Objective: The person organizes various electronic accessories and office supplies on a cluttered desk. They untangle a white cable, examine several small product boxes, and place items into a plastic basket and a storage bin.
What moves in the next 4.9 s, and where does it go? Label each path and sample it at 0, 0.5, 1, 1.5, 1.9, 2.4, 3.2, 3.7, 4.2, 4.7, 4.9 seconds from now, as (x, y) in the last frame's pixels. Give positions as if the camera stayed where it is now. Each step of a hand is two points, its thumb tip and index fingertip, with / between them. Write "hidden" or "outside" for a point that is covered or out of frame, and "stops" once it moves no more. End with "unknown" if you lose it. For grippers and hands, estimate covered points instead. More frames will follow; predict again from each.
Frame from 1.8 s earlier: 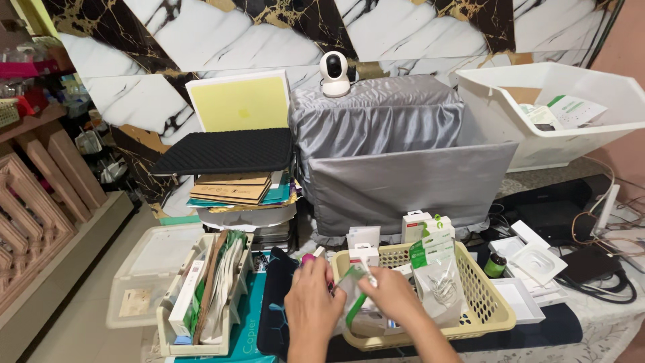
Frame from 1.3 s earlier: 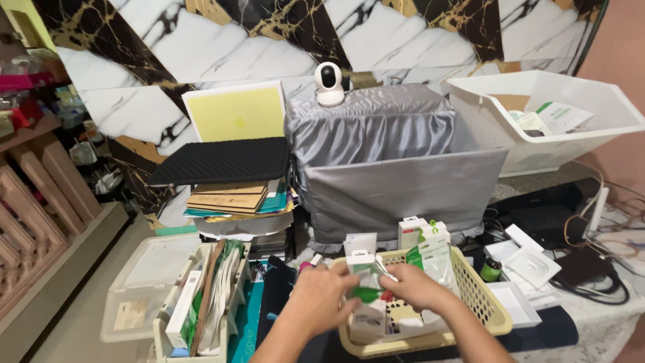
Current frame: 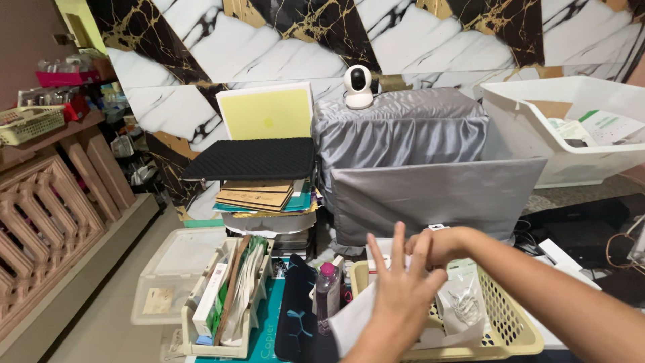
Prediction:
clear plastic pouch with green header: (365, 308) (399, 290) (398, 282) (400, 279) (418, 282) (423, 284) (421, 276) (418, 267) (402, 249) (446, 239) (472, 231)
white wired earphones: hidden (396, 259) (394, 259) (406, 273) (422, 278) (421, 299) (427, 284) (428, 271) (414, 255) (466, 238) (496, 226)
white paper sheet: (355, 321) (381, 316) (390, 303) (392, 299) (408, 309) (412, 311) (409, 297) (419, 286) (398, 274) (450, 336) (450, 336)
left hand: (437, 282)/(440, 277) (397, 244)/(400, 238) (375, 227)/(372, 229) (383, 225)/(381, 226) (388, 228)/(389, 230) (414, 225)/(414, 230) (417, 255)/(424, 242) (414, 253)/(407, 247) (404, 235)/(396, 218) (464, 213)/(455, 195) (492, 206)/(480, 191)
right hand: (419, 273)/(405, 270) (413, 262)/(408, 262) (408, 232)/(398, 230) (413, 255)/(402, 248) (426, 249)/(419, 250) (426, 276)/(418, 282) (426, 257)/(401, 256) (416, 229)/(401, 211) (429, 217)/(429, 218) (469, 211)/(474, 214) (498, 205)/(501, 209)

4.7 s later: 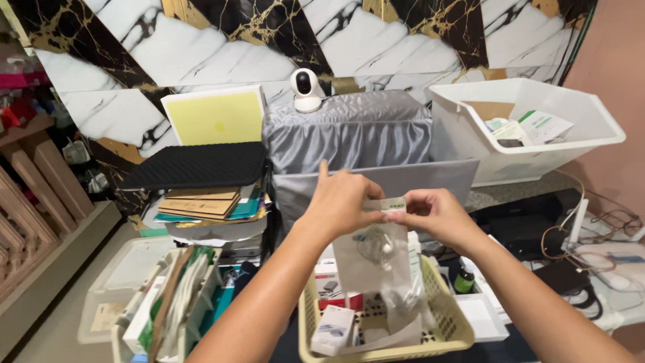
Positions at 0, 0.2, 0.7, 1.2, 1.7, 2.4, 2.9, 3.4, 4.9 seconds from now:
clear plastic pouch with green header: (373, 247) (402, 237) (455, 255) (443, 257) (415, 291) (409, 296) stops
white wired earphones: (378, 248) (401, 236) (453, 255) (444, 258) (415, 305) stops
white paper sheet: (391, 337) (391, 337) (391, 337) (389, 340) (371, 307) (321, 302) (252, 307) outside hidden
small white and red charger box: (333, 330) (333, 330) (333, 330) (333, 330) (333, 330) (333, 330) (333, 330) (333, 330) (344, 337)
left hand: (383, 222)/(376, 204) (412, 213)/(402, 199) (426, 233)/(409, 227) (405, 315)/(384, 309) (378, 286)/(371, 275) (299, 306)/(298, 291) (213, 314)/(214, 294) outside (341, 316)/(343, 310)
right hand: (393, 218)/(400, 221) (419, 212)/(425, 215) (466, 226)/(472, 227) (458, 236)/(459, 235) (422, 261)/(424, 243) (356, 278)/(355, 253) (274, 287)/(278, 259) outside/(143, 340) outside/(368, 338)

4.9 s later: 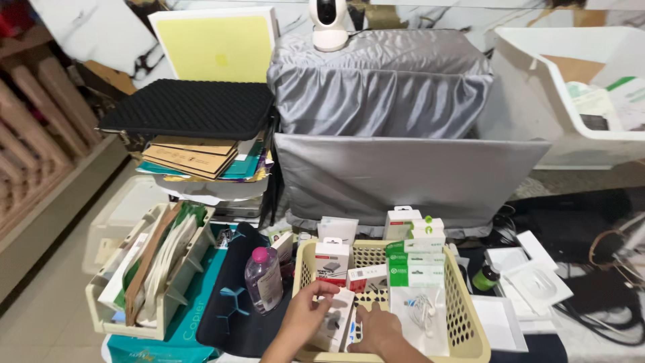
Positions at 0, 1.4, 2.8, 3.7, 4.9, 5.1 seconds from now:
small white and red charger box: (367, 278) (394, 263) (335, 259) (325, 257) stops
small white and red charger box: (334, 319) (356, 293) (338, 276) (323, 280) stops
small white and red charger box: (332, 262) (332, 262) (334, 242) (325, 242) stops
white square booklet: hidden hidden (334, 316) (334, 316) (365, 294) (378, 280)
left hand: (333, 301)/(336, 293) (362, 287)/(363, 264) (330, 283)/(310, 246) (313, 285)/(292, 245) (326, 296)/(343, 278) (334, 315)/(339, 310)
right hand: (354, 351)/(361, 318) (400, 260)/(404, 243) (336, 286)/(348, 245) (339, 304)/(352, 263) (375, 293)/(371, 270) (385, 273)/(379, 263)

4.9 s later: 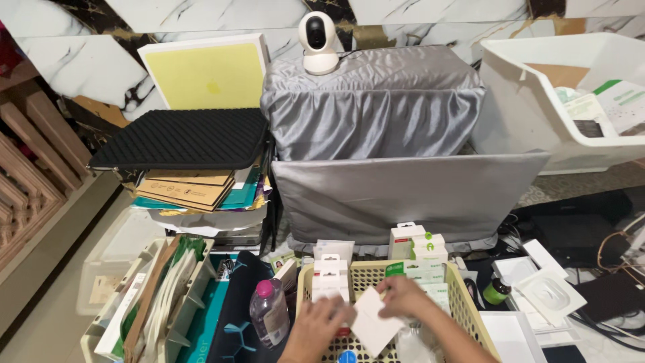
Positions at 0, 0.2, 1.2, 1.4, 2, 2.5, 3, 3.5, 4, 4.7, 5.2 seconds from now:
white square booklet: (375, 322) (388, 308) (430, 320) (455, 321) (510, 333) (535, 354) (593, 316) outside outside outside outside
white square box base: (544, 258) (544, 258) (544, 258) (544, 258) (544, 258) (544, 258) (544, 258) (553, 259) (557, 250) (584, 254) (564, 263)
coiled white cable: hidden hidden hidden hidden hidden hidden hidden hidden (559, 251) (595, 258) (569, 264)
left hand: (334, 325)/(350, 305) (343, 343)/(347, 336) outside/(384, 359) outside/(389, 359) (438, 315)/(426, 304) (489, 342)/(477, 328) (541, 308)/(523, 293) (554, 263)/(515, 243) (542, 257)/(512, 238) (586, 258)/(571, 241) (563, 248)/(553, 249)
right hand: (384, 318)/(379, 293) (394, 298)/(386, 286) (431, 312)/(422, 300) (450, 314)/(440, 303) (487, 314)/(477, 300) (522, 352)/(509, 341) (586, 323)/(571, 312) (644, 285)/(630, 280) (600, 261)/(587, 269) (597, 261)/(585, 268) (592, 268)/(579, 280)

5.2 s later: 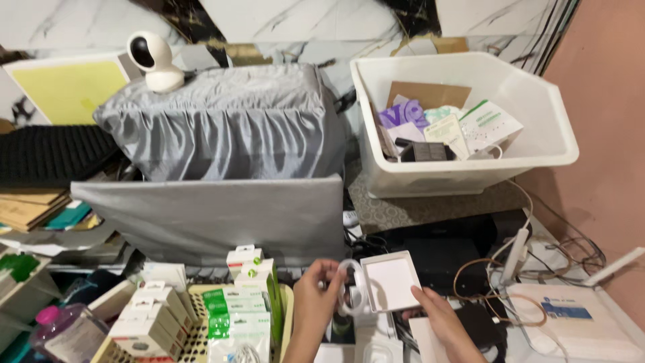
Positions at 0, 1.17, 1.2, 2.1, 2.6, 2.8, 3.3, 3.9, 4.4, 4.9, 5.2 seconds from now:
white square booklet: (428, 341) (456, 357) (458, 357) outside outside outside outside outside outside outside (404, 356)
white square box base: (391, 282) (421, 294) (424, 295) (374, 314) (357, 330) (353, 335) (353, 328) (346, 299) (344, 294) (342, 305) (343, 306)
coiled white cable: (350, 287) hidden hidden outside (346, 332) hidden hidden hidden hidden hidden hidden
white molded tray insert: (381, 353) (381, 349) (388, 348) (334, 323) (350, 279) (356, 276) (354, 308) (331, 293) (342, 295) (341, 305) (341, 305)
left hand: (344, 271)/(341, 271) (378, 336)/(365, 325) (380, 332)/(362, 323) (323, 323)/(305, 345) (340, 284)/(339, 308) (344, 287)/(340, 296) (340, 308)/(332, 316) (319, 279)/(309, 295) (341, 289)/(304, 278) (337, 313)/(318, 274) (335, 308)/(319, 280)
right hand: (414, 288)/(408, 301) (442, 306)/(438, 315) (445, 306)/(440, 315) (390, 326)/(384, 329) (376, 333)/(366, 333) (371, 338)/(358, 336) (369, 331)/(359, 330) (366, 310)/(356, 310) (367, 308)/(358, 309) (367, 310)/(358, 316) (375, 303)/(374, 304)

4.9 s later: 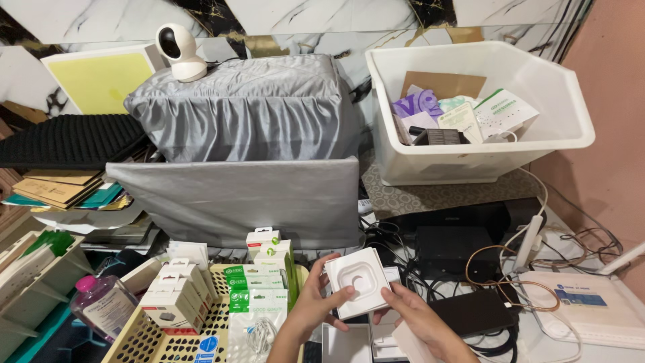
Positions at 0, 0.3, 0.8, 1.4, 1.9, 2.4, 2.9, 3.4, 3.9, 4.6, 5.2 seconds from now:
white square booklet: (413, 343) (417, 337) (384, 306) (367, 297) (371, 308) (395, 294) (393, 296) hidden hidden hidden hidden
white square box base: (359, 283) (359, 285) (383, 310) (368, 302) (371, 312) (395, 296) (391, 299) (375, 301) (380, 276) (391, 295) (402, 314)
white square box lid: (347, 344) (347, 344) hidden hidden hidden (346, 331) (353, 296) (366, 286) (379, 272) (400, 298) (413, 323)
left hand: (354, 289)/(337, 254) (352, 284)/(337, 260) (374, 300)/(365, 276) (365, 292)/(346, 273) (349, 285)/(334, 264) (344, 334)/(341, 323) (346, 275)/(343, 269) (371, 270)/(363, 257) (364, 253)/(350, 245) (399, 269)/(367, 253) (363, 274)/(346, 251)
right hand: (383, 290)/(374, 297) (390, 285)/(389, 288) (370, 254)/(395, 275) (367, 272)/(362, 266) (379, 292)/(372, 276) (411, 289)/(414, 283) (391, 287)/(383, 270) (398, 266)/(370, 274) (392, 268)/(394, 246) (412, 265)/(398, 273) (437, 288)/(421, 291)

